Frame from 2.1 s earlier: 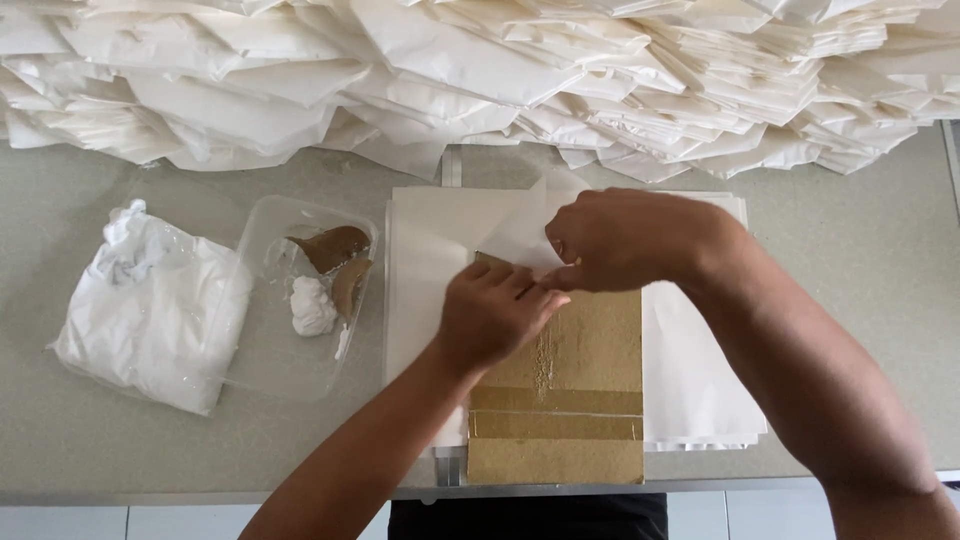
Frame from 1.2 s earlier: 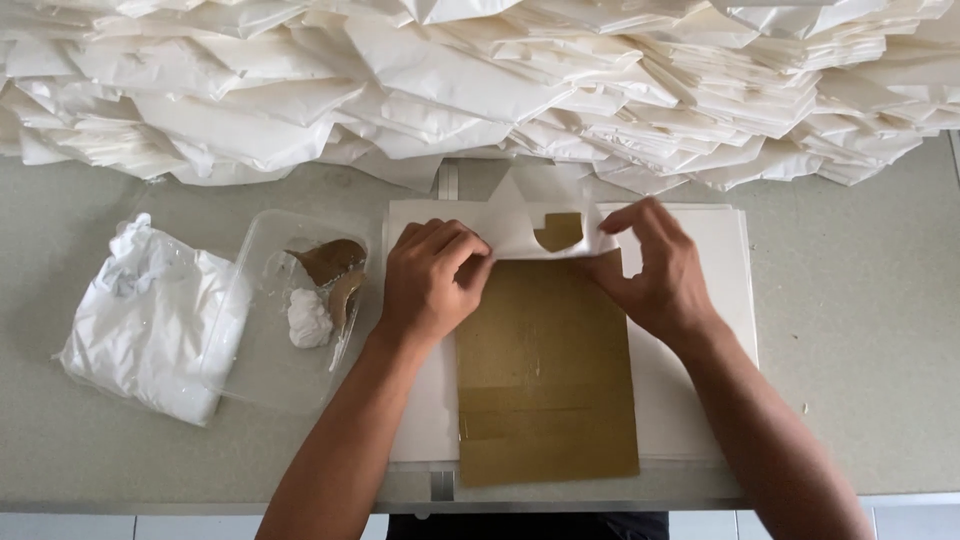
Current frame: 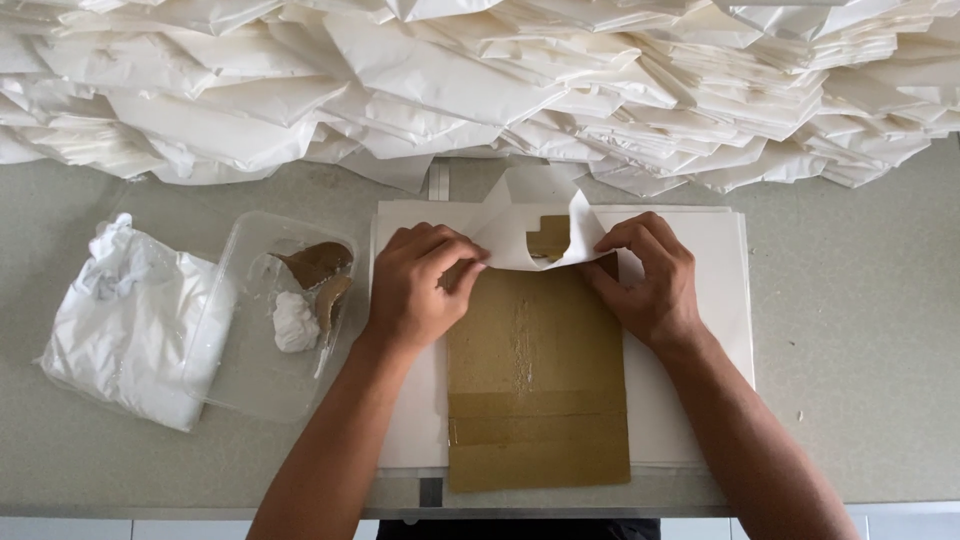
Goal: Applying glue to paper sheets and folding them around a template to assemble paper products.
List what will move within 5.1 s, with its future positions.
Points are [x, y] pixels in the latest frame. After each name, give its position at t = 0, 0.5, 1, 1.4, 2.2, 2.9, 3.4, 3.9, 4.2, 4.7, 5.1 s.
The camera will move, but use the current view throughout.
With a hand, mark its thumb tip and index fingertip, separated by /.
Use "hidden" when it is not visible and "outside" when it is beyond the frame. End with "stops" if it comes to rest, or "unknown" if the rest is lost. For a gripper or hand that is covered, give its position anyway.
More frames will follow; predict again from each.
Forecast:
white folded paper sheet: [533, 225] [528, 230] [529, 232] [531, 225] [555, 224] [531, 237] [532, 237] [532, 236] [533, 244] stops
left hand: [482, 261]/[482, 258] [487, 262]/[489, 271] [519, 283]/[517, 276] [540, 297]/[539, 264] [574, 282]/[558, 241] [489, 265]/[485, 258] [488, 263]/[488, 271] [479, 276]/[495, 281] [490, 272]/[500, 270] [519, 306]/[517, 277] [527, 329]/[535, 256]
right hand: [597, 258]/[602, 248] [600, 260]/[596, 254] [596, 257]/[597, 254] [597, 257]/[604, 248] [599, 257]/[609, 246] [599, 258]/[602, 254] [603, 257]/[598, 260] [600, 261]/[595, 266] [584, 271]/[593, 279] [579, 272]/[587, 268] [584, 273]/[587, 268]

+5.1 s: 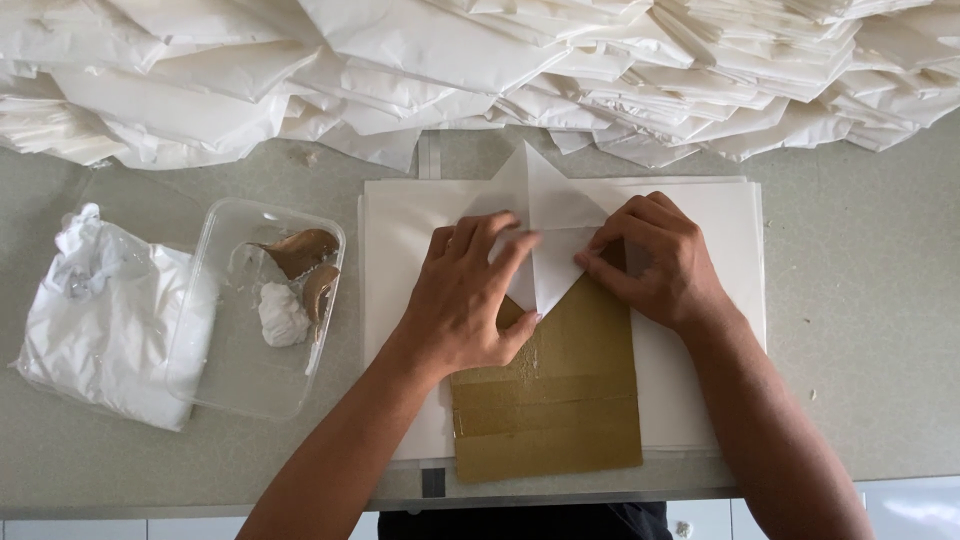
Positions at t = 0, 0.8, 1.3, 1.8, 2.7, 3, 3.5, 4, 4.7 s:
left hand: [529, 316]/[537, 238] [530, 322]/[548, 252] [518, 329]/[545, 256] [517, 323]/[547, 253] [516, 319]/[541, 257] [518, 319]/[535, 263] [515, 295]/[526, 246] [494, 209]/[507, 165] [460, 283]/[459, 250]
right hand: [589, 254]/[593, 248] [592, 278]/[611, 275] [546, 329]/[579, 309] [565, 288]/[583, 261] [563, 194]/[529, 154] [561, 197]/[527, 141] [556, 193]/[523, 151] [556, 190]/[527, 161] [553, 194]/[518, 164]

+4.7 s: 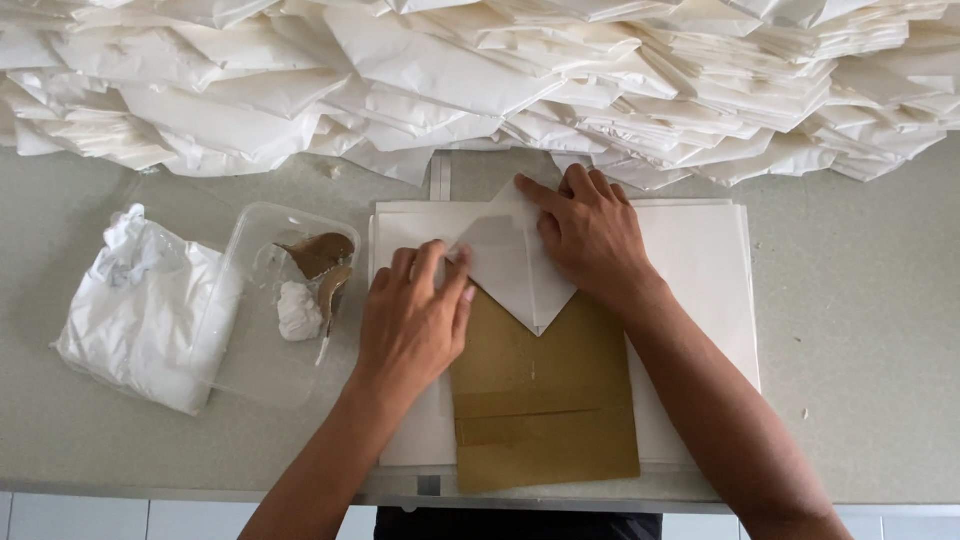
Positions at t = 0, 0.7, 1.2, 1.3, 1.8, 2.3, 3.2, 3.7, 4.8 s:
white folded paper sheet: [528, 252] [531, 248] [534, 249] [534, 248] [532, 250] [532, 254] [530, 267] [530, 269] [552, 254]
left hand: [464, 285]/[464, 255] [531, 291]/[532, 257] [532, 292]/[530, 260] [531, 291]/[529, 260] [531, 291]/[530, 258] [529, 290]/[530, 257] [526, 291]/[513, 241] [529, 293]/[527, 254] [506, 266]/[510, 263]
right hand: [553, 209]/[522, 180] [551, 204]/[523, 177] [545, 199]/[530, 164] [539, 192]/[526, 163] [534, 175]/[535, 169] [537, 183]/[534, 181] [541, 241]/[526, 242] [542, 237]/[533, 229] [389, 274]/[378, 271]

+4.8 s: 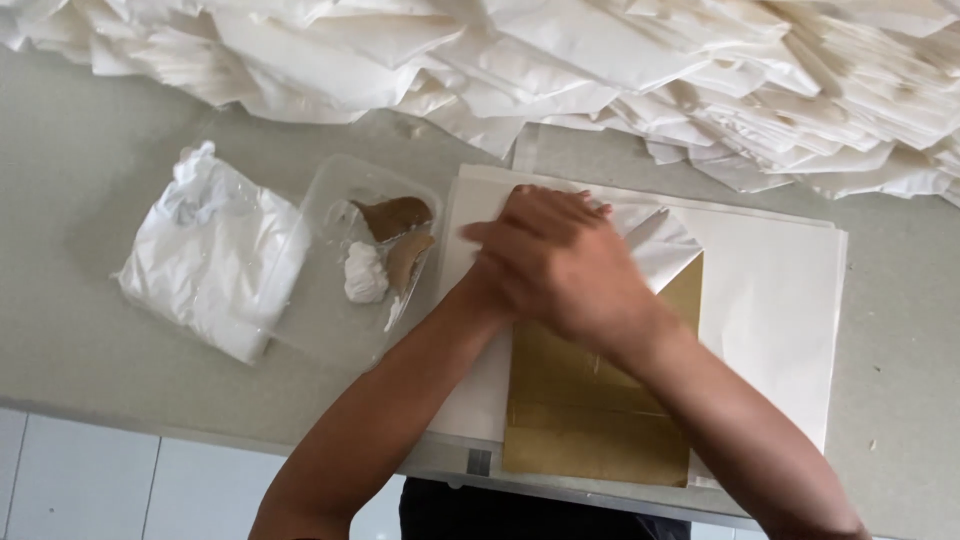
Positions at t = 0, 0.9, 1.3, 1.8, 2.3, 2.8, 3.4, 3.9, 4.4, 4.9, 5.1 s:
white folded paper sheet: [638, 247] [641, 244] [611, 275] [614, 260] stops
small tan cardboard glue spreader: [406, 260] [394, 232] [600, 211] [654, 276] [640, 286] [629, 298] [616, 298] [613, 310] [614, 320] [622, 329] [623, 322]
left hand: [587, 254]/[588, 250] [609, 237]/[607, 243] [568, 247]/[578, 258] [575, 251]/[606, 248] stops
right hand: [487, 247]/[475, 243] [413, 224]/[399, 218] [589, 243]/[597, 215] [677, 269]/[666, 263] [674, 288]/[634, 273] [657, 311]/[616, 289] [635, 302]/[605, 292] [644, 317]/[605, 308] [637, 319]/[617, 324] [636, 323]/[628, 336] [633, 318]/[630, 326]

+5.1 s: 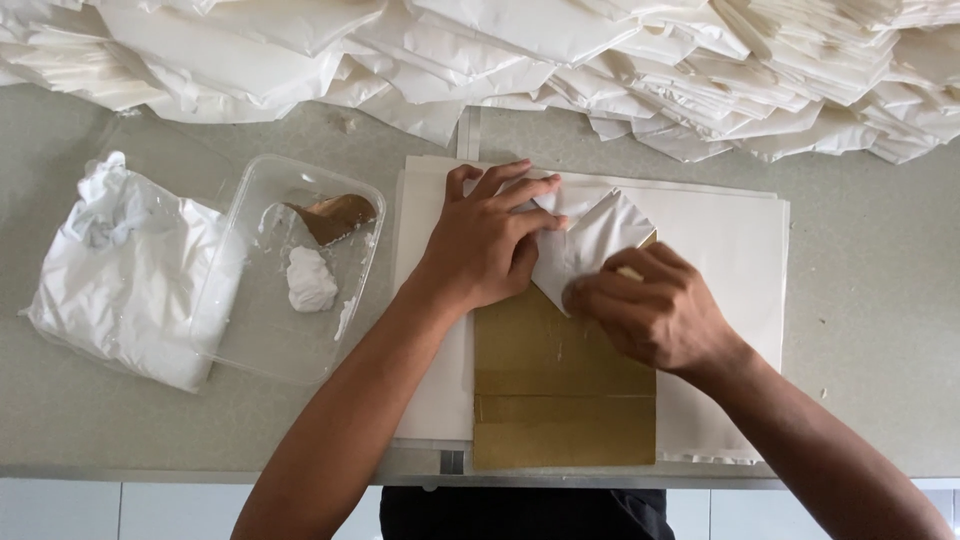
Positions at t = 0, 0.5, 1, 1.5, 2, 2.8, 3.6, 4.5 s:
small tan cardboard glue spreader: [582, 303] [603, 301] [610, 290] [576, 344] [578, 323] [563, 290] [345, 281] [355, 260]
left hand: [530, 236]/[556, 232] [528, 239]/[554, 231] [529, 236]/[555, 231] [528, 240]/[553, 232] [528, 241]/[553, 232] [530, 238]/[556, 232] [549, 248]/[577, 223] [520, 265]/[558, 236]
right hand: [590, 299]/[588, 307] [605, 311]/[576, 301] [611, 295]/[611, 286] [581, 341]/[585, 351] [587, 331]/[586, 330] [577, 297]/[576, 300] [365, 258]/[366, 276] [624, 287]/[609, 247]

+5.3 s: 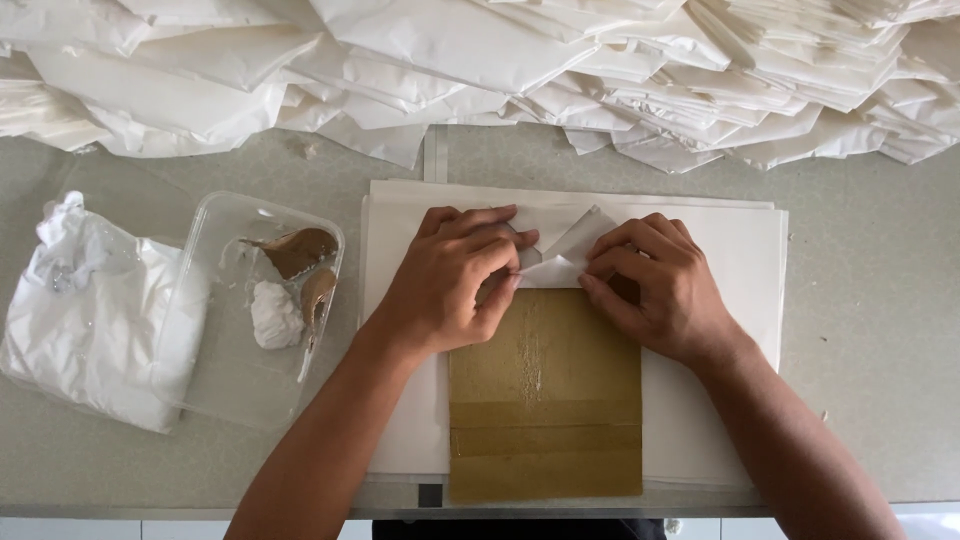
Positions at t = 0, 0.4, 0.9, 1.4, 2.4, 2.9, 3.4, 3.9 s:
white folded paper sheet: [549, 252] [550, 250] [552, 248] [550, 249] [550, 244] [547, 227] [548, 227] [538, 232]
left hand: [518, 277]/[510, 282] [527, 265]/[519, 268] [520, 264]/[531, 269] [510, 269]/[541, 251] [524, 277]/[522, 267] [500, 241]/[514, 210] [508, 255]/[534, 209] [514, 255]/[518, 205]
right hand: [588, 277]/[594, 279] [582, 265]/[592, 274] [578, 262]/[589, 261] [591, 274]/[555, 242] [589, 274]/[590, 272] [593, 232]/[589, 212] [566, 216]/[565, 206] [547, 186]/[575, 204]

